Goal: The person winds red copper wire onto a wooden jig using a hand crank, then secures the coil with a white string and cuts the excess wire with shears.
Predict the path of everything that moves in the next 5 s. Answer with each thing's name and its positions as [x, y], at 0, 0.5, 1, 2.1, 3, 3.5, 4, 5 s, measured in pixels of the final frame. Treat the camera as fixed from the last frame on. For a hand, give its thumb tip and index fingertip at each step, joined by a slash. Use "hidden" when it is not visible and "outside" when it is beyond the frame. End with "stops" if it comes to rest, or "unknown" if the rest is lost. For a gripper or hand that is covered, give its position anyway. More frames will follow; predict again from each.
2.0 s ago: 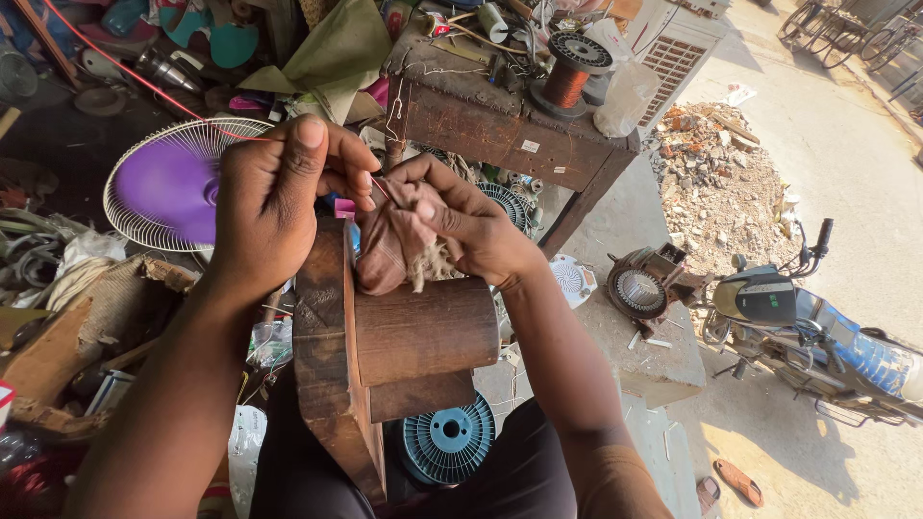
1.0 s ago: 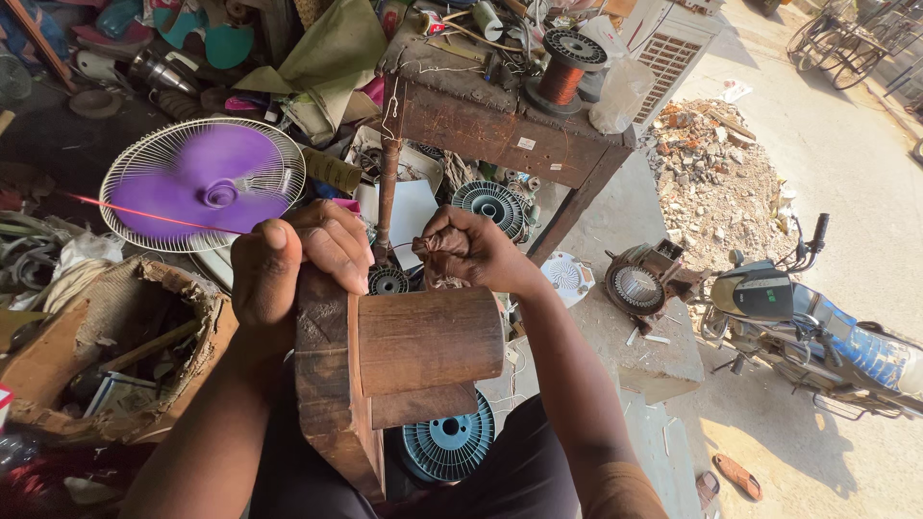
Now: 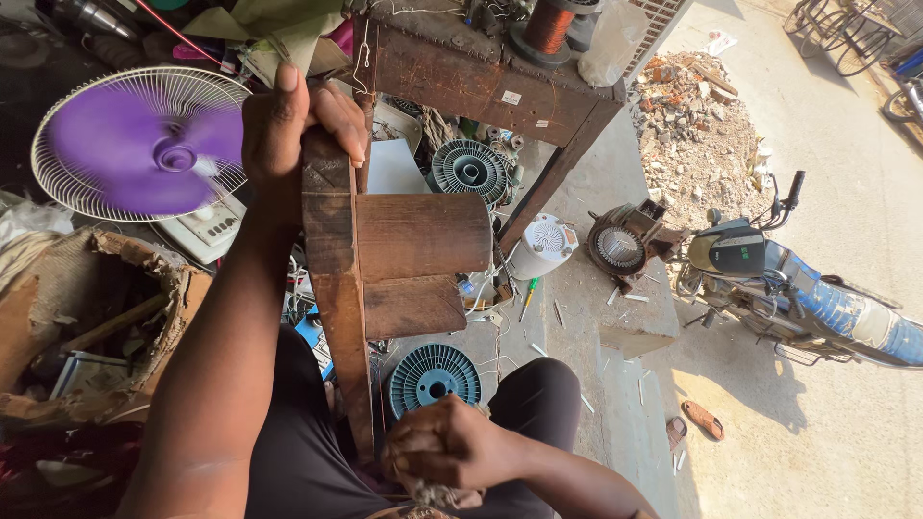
wooden winding jig: [378, 267] [409, 281] [412, 306] [397, 320] [386, 316] [391, 267] [387, 263] [412, 271]
red copper wire: [356, 238] [408, 251] [400, 280] [392, 295] [384, 297] [387, 246] [395, 249] [407, 253]
brownish cloth rag: [430, 487] [607, 135] [435, 145] [437, 167] [394, 226] [427, 445] [598, 222] [478, 439]
left hand: [273, 71]/[344, 157] [328, 108]/[384, 180] [331, 142]/[393, 222] [324, 146]/[387, 237] [295, 156]/[368, 237] [296, 84]/[365, 166] [309, 79]/[366, 114] [330, 100]/[389, 166]
right hand: [410, 468]/[393, 449] [440, 119]/[423, 90] [414, 105]/[429, 81] [462, 92]/[441, 90] [389, 233]/[383, 220] [430, 451]/[413, 436] [423, 249]/[405, 256] [468, 434]/[439, 422]

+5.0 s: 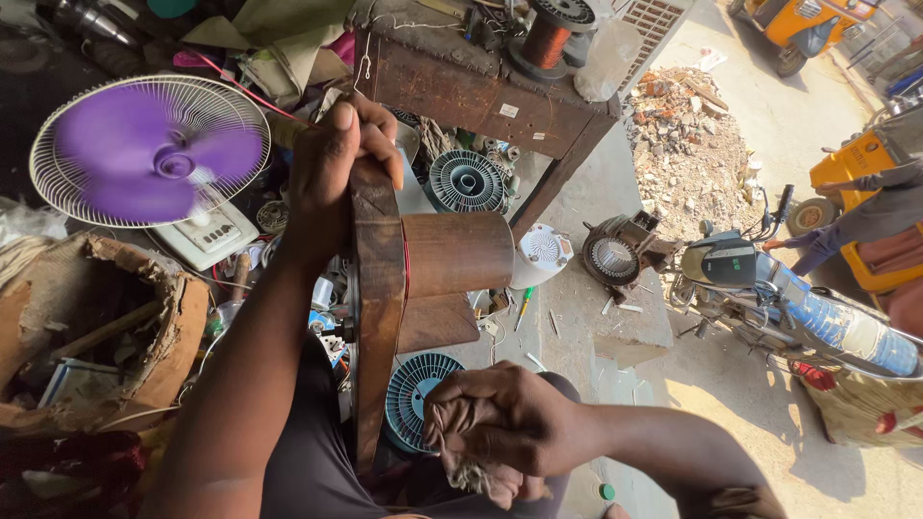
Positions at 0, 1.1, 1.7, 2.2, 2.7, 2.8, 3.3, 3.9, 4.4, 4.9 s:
wooden winding jig: [410, 281] [383, 264] [424, 312] [375, 297] [411, 300] [415, 315] [375, 290] [431, 333] [378, 292] [429, 321]
red copper wire: [405, 262] [376, 244] [420, 276] [372, 284] [410, 282] [408, 298] [370, 273] [425, 317] [370, 275] [424, 307]
brownish cloth rag: [473, 450] [417, 487] [596, 101] [621, 126] [654, 158] [626, 87] [615, 91] [604, 95] [614, 100] [627, 105]
left hand: [332, 112]/[388, 177] [290, 88]/[357, 152] [341, 170]/[408, 229] [264, 132]/[348, 204] [330, 140]/[391, 203] [331, 157]/[395, 214] [269, 112]/[347, 180] [365, 189]/[416, 252] [278, 116]/[351, 194] [361, 170]/[414, 203]
right hand: [464, 444]/[434, 432] [414, 488]/[400, 458] [455, 60]/[437, 47] [387, 446]/[373, 431] [472, 152]/[476, 140] [484, 55]/[447, 36] [384, 449]/[378, 436] [456, 77]/[439, 60] [394, 492]/[388, 472] [449, 79]/[440, 48]

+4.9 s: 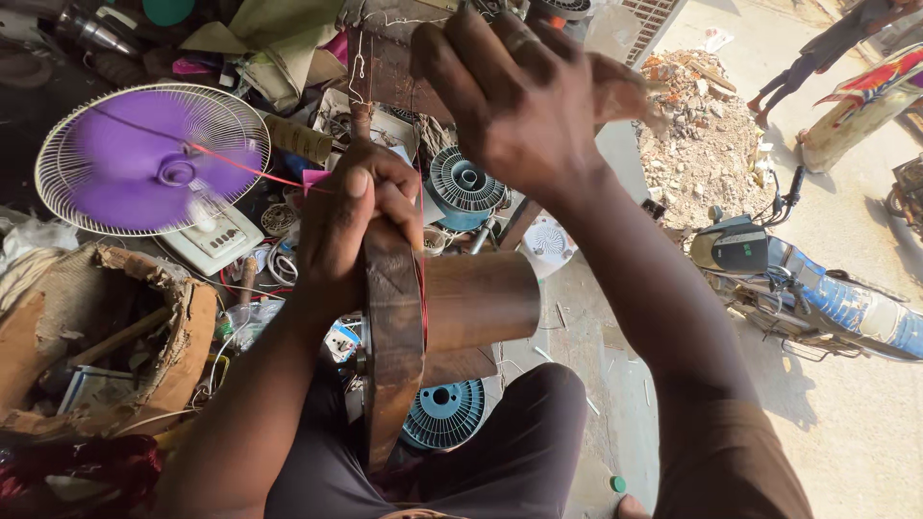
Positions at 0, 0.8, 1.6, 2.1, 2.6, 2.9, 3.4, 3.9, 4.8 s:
wooden winding jig: [430, 320] [410, 282] [400, 323] [427, 319] [390, 314] [395, 284] [410, 348] [401, 294] [392, 284]
red copper wire: [424, 306] [401, 268] [394, 303] [421, 299] [383, 298] [388, 267] [402, 348] [388, 277] [384, 267]
brownish cloth rag: [623, 92] [571, 340] [631, 248] [678, 176] [543, 210] [504, 220] [465, 230] [517, 368] [485, 258]
left hand: [354, 171]/[411, 201] [318, 126]/[380, 185] [313, 169]/[376, 232] [343, 169]/[401, 232] [291, 155]/[368, 218] [301, 114]/[365, 172] [324, 231]/[392, 284] [308, 122]/[376, 188] [298, 110]/[363, 181]
right hand: [441, 74]/[431, 44] [465, 430]/[464, 416] [414, 452]/[410, 440] [465, 154]/[463, 135] [412, 441]/[395, 420] [471, 438]/[433, 421] [401, 264]/[385, 244] [459, 463]/[434, 448] [454, 506]/[436, 480]

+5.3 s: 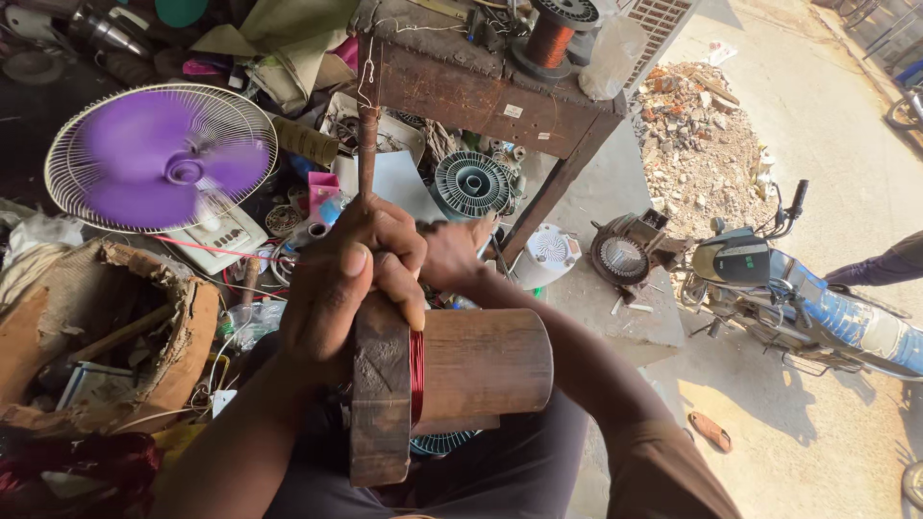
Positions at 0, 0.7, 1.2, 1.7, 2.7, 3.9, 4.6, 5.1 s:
wooden winding jig: [433, 372] [423, 332] [417, 337] [445, 334] [441, 340] [425, 356] [404, 364] [421, 367]
red copper wire: [417, 373] [415, 322] [416, 325] [436, 309] [432, 322] [411, 343] [389, 349] [400, 357]
brownish cloth rag: [479, 229] [647, 139] [664, 183] [680, 224] [662, 149] [467, 213] hidden hidden
left hand: [354, 258]/[408, 308] [340, 184]/[399, 214] [351, 184]/[406, 223] [377, 182]/[428, 246] [371, 191]/[422, 242] [344, 232]/[399, 283] [335, 219]/[388, 282] [360, 231]/[403, 296]
right hand: [405, 263]/[400, 246] [437, 156]/[436, 126] [407, 424]/[402, 415] [505, 173]/[502, 154] [485, 113]/[473, 100] [398, 257]/[402, 239] [407, 326]/[390, 305] [404, 317]/[390, 292]

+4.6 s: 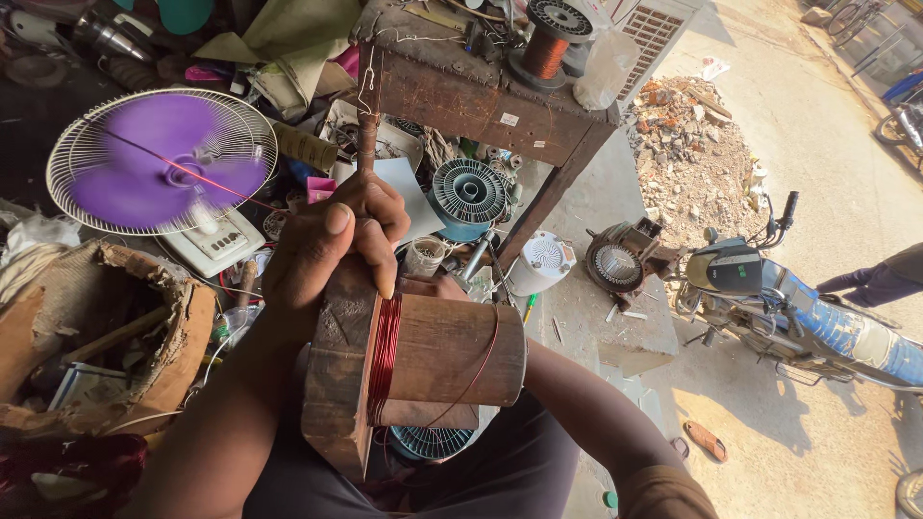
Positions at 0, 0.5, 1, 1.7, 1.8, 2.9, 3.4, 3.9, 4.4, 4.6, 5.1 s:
wooden winding jig: [399, 360] [418, 363] [394, 372] [392, 356] [392, 356] [392, 356] [392, 356] [392, 356] [392, 356] [392, 356] [407, 361]
red copper wire: [385, 350] [395, 359] [369, 354] [362, 350] [361, 354] [360, 354] [356, 352] [377, 365] [336, 362] [340, 360] [343, 352]
left hand: [335, 218]/[385, 283] [359, 231]/[400, 297] [321, 221]/[376, 296] [114, 355]/[289, 325] [105, 392]/[265, 328] unknown
right hand: [403, 330]/[386, 308] [400, 320]/[386, 296] [415, 352]/[409, 326] [417, 348]/[415, 321] [419, 349]/[417, 322] [412, 342]/[414, 312] [409, 335]/[413, 304] [427, 341]/[432, 311] [379, 353]/[375, 320] [383, 351]/[380, 318] [387, 347]/[384, 314]

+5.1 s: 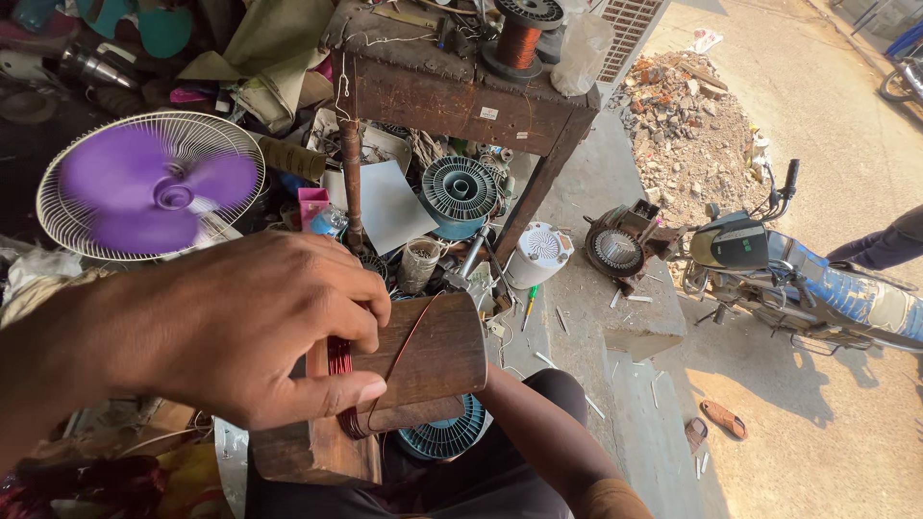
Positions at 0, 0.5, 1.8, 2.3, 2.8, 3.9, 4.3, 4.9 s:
wooden winding jig: [384, 366] [383, 361] [398, 365] [383, 362] [337, 359] [378, 322] [395, 350] [365, 313]
red copper wire: [340, 359] [354, 369] [362, 377] [372, 364] [361, 380] [378, 309] [399, 346] [377, 309]
brownish cloth rag: hidden hidden hidden hidden [476, 446] [584, 340] [525, 119] [407, 481]
left hand: [372, 395]/[342, 359] [363, 386]/[318, 357] [369, 393]/[312, 369] [369, 383]/[314, 361] [291, 393]/[355, 333] [342, 253]/[377, 255] [368, 325]/[347, 301] [323, 254]/[358, 256]
right hand: [388, 351]/[383, 318] [376, 343]/[363, 309] unknown

